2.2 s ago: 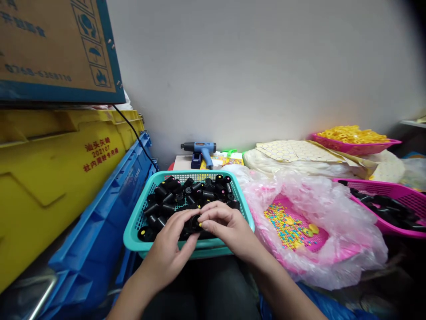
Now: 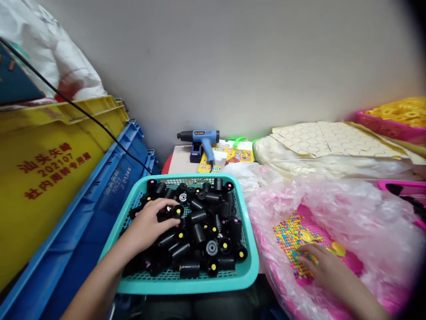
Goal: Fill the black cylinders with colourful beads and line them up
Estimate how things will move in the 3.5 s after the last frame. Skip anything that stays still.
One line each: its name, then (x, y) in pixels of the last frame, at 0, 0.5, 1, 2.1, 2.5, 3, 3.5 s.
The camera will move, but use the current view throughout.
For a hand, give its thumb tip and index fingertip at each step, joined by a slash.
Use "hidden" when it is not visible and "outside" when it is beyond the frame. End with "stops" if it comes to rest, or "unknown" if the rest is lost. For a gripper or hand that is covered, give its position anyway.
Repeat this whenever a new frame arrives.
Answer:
left hand: (179, 217)/(178, 207) (178, 207)/(184, 198) (165, 196)/(168, 197) (156, 194)/(157, 193) (176, 245)/(183, 224) (184, 226)/(184, 213) (172, 238)/(175, 230)
right hand: (298, 255)/(294, 254) (307, 258)/(302, 256) (300, 254)/(297, 254) (297, 255)/(294, 255) (298, 257)/(295, 258) (297, 257)/(296, 262) (297, 257)/(296, 262)

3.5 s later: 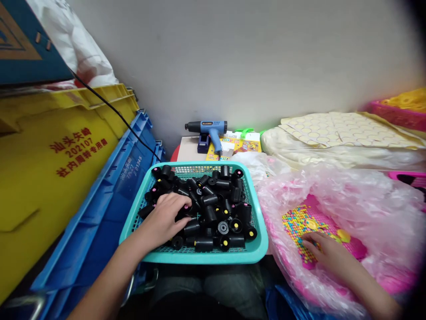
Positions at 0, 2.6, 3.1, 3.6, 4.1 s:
yellow bead: hidden hidden hidden (248, 274) (232, 272)
right hand: (302, 240)/(301, 245) (299, 226)/(293, 226) (303, 219)/(298, 220) (251, 281)/(244, 280) (235, 273)/(229, 276)

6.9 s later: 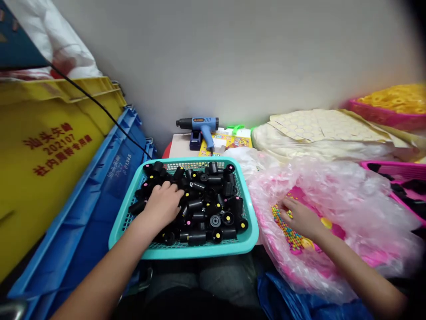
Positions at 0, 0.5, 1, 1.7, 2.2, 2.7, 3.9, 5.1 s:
pink bead: hidden hidden hidden (256, 232) (241, 237) (239, 238) (227, 230) (226, 233)
left hand: (176, 205)/(181, 195) (174, 215)/(185, 207) (170, 208)/(177, 195) (167, 203)/(166, 191) (177, 196)/(179, 196) (183, 194)/(192, 192) (173, 170)/(181, 180) (197, 193)/(186, 191)
right hand: (281, 210)/(281, 214) (292, 226)/(291, 235) (280, 242)/(275, 238) (262, 237)/(256, 235) (246, 242)/(241, 240) (245, 242)/(240, 242) (230, 234)/(225, 233) (232, 235)/(228, 236)

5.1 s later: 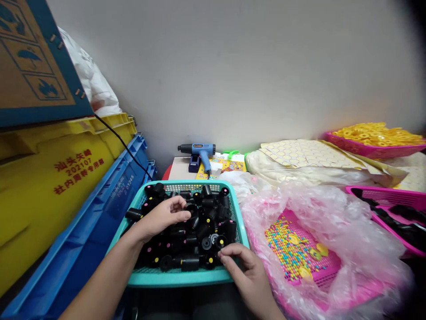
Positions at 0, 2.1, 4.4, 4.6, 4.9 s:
left hand: (193, 212)/(184, 210) (190, 293)/(196, 260) unknown

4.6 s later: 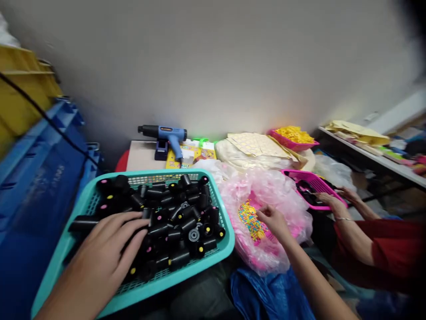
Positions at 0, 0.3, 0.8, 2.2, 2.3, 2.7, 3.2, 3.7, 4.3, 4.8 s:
pink bead: hidden (232, 234) (223, 240) (223, 229) (222, 229) (209, 249) (213, 238) (214, 237) (217, 236) hidden
left hand: (147, 232)/(152, 221) (186, 213)/(187, 210) (182, 205)/(181, 207) (181, 203)/(181, 197) (177, 206)/(176, 198) (190, 246)/(189, 229) (185, 199)/(190, 196) (183, 190)/(183, 188) (179, 187)/(177, 187) (186, 210)/(186, 202)
right hand: (256, 211)/(256, 214) (243, 230)/(241, 225) (224, 242)/(224, 241) (226, 233)/(221, 231) (226, 232)/(220, 229) (214, 247)/(209, 244) (217, 239)/(212, 238) (217, 237)/(213, 238) (220, 238)/(217, 239) (220, 239)/(218, 239)

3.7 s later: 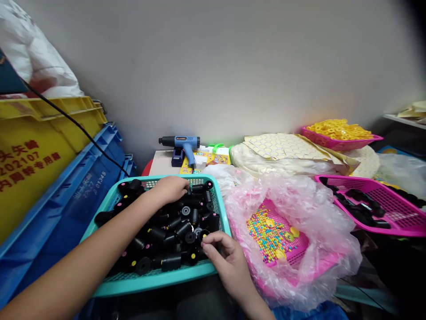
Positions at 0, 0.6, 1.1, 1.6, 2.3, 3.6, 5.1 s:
black cylinder: hidden hidden hidden hidden hidden (209, 249) (177, 239)
left hand: (185, 194)/(187, 192) (178, 191)/(180, 191) (187, 214)/(191, 206) (182, 195)/(185, 195) (195, 193)/(194, 188) (209, 257)/(220, 239) (177, 228)/(179, 230)
right hand: (204, 245)/(202, 245) (206, 246)/(204, 246) (207, 247)/(204, 247) (209, 248)/(206, 249) (211, 247)/(207, 247) (213, 250)/(220, 237) (290, 231)/(284, 234)

